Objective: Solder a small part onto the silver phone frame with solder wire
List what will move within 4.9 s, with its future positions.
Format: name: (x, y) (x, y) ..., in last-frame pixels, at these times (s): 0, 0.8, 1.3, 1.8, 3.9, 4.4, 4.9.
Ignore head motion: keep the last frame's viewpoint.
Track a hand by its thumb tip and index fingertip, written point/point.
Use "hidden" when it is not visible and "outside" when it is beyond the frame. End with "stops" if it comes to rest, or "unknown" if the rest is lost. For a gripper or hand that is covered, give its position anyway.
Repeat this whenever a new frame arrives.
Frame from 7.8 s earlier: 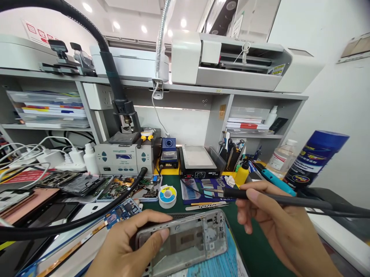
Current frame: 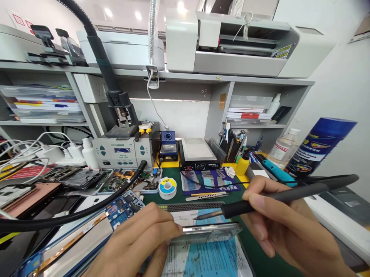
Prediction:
silver phone frame: hidden hidden (185, 235) (186, 241) (183, 226) (187, 234) (191, 243)
black soldering iron: (267, 200) (272, 195) (264, 179) (265, 179) (264, 184) (265, 189) (263, 180)
right hand: (245, 190)/(251, 210) (251, 184)/(255, 203) (252, 168)/(261, 184) (257, 169)/(268, 186) (247, 172)/(249, 186) (251, 179)/(250, 190) (249, 173)/(250, 180)

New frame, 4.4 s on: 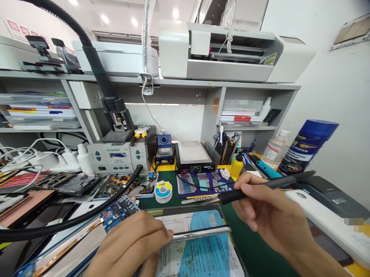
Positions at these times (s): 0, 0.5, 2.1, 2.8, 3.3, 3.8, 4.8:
silver phone frame: (181, 239) (186, 249) (190, 246) stops
black soldering iron: (251, 190) (252, 181) (236, 196) (229, 209) (241, 213) (248, 218) (243, 184)
solder wire spool with blue and yellow label: (164, 192) (164, 192) (182, 210) (185, 211) (186, 215) (180, 223) (161, 199)
right hand: (239, 181)/(239, 191) (238, 175)/(240, 182) (207, 193)/(202, 188) (202, 202)/(199, 194) (208, 202)/(202, 191) (211, 206)/(203, 192) (228, 177)/(223, 183)

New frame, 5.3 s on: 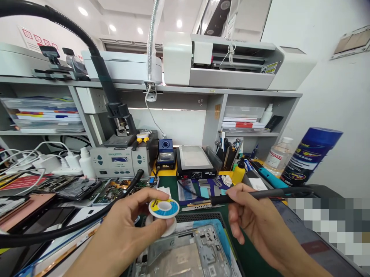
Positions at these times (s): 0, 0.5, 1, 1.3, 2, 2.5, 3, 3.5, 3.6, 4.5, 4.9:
solder wire spool with blue and yellow label: (164, 213) (164, 215) (164, 214) (164, 215) (165, 215) (166, 215) (166, 215) (168, 220) stops
left hand: (174, 213)/(168, 205) (176, 213)/(170, 206) (176, 214)/(171, 207) (176, 213)/(170, 206) (177, 213)/(170, 207) (177, 214)/(172, 208) (176, 216)/(171, 206) (175, 224)/(171, 208) (176, 225)/(171, 209) (179, 223)/(175, 208) (178, 221)/(174, 208)
right hand: (226, 187)/(232, 202) (223, 188)/(234, 204) (223, 187)/(233, 204) (224, 189)/(234, 206) (223, 188)/(234, 206) (222, 188)/(232, 204) (222, 188)/(234, 206) (221, 190)/(233, 206) stops

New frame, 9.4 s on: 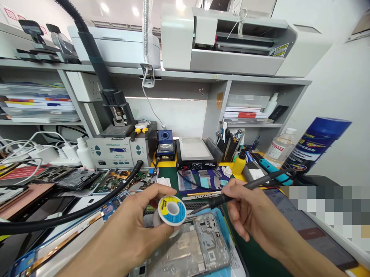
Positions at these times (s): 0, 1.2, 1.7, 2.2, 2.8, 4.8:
black soldering iron: (242, 189) (241, 190) (241, 190) (245, 187) (251, 185) (223, 208)
solder wire spool with blue and yellow label: (171, 213) (172, 213) (172, 213) (172, 213) (175, 209) (165, 204)
left hand: (179, 215)/(178, 197) (179, 216)/(179, 197) (180, 216)/(178, 198) (182, 218)/(177, 201) (181, 219)/(178, 207) (178, 212)/(172, 202)
right hand: (219, 185)/(233, 201) (218, 186)/(231, 201) (219, 185)/(231, 200) (222, 184)/(236, 197) (230, 182)/(243, 194) (217, 236)/(200, 209)

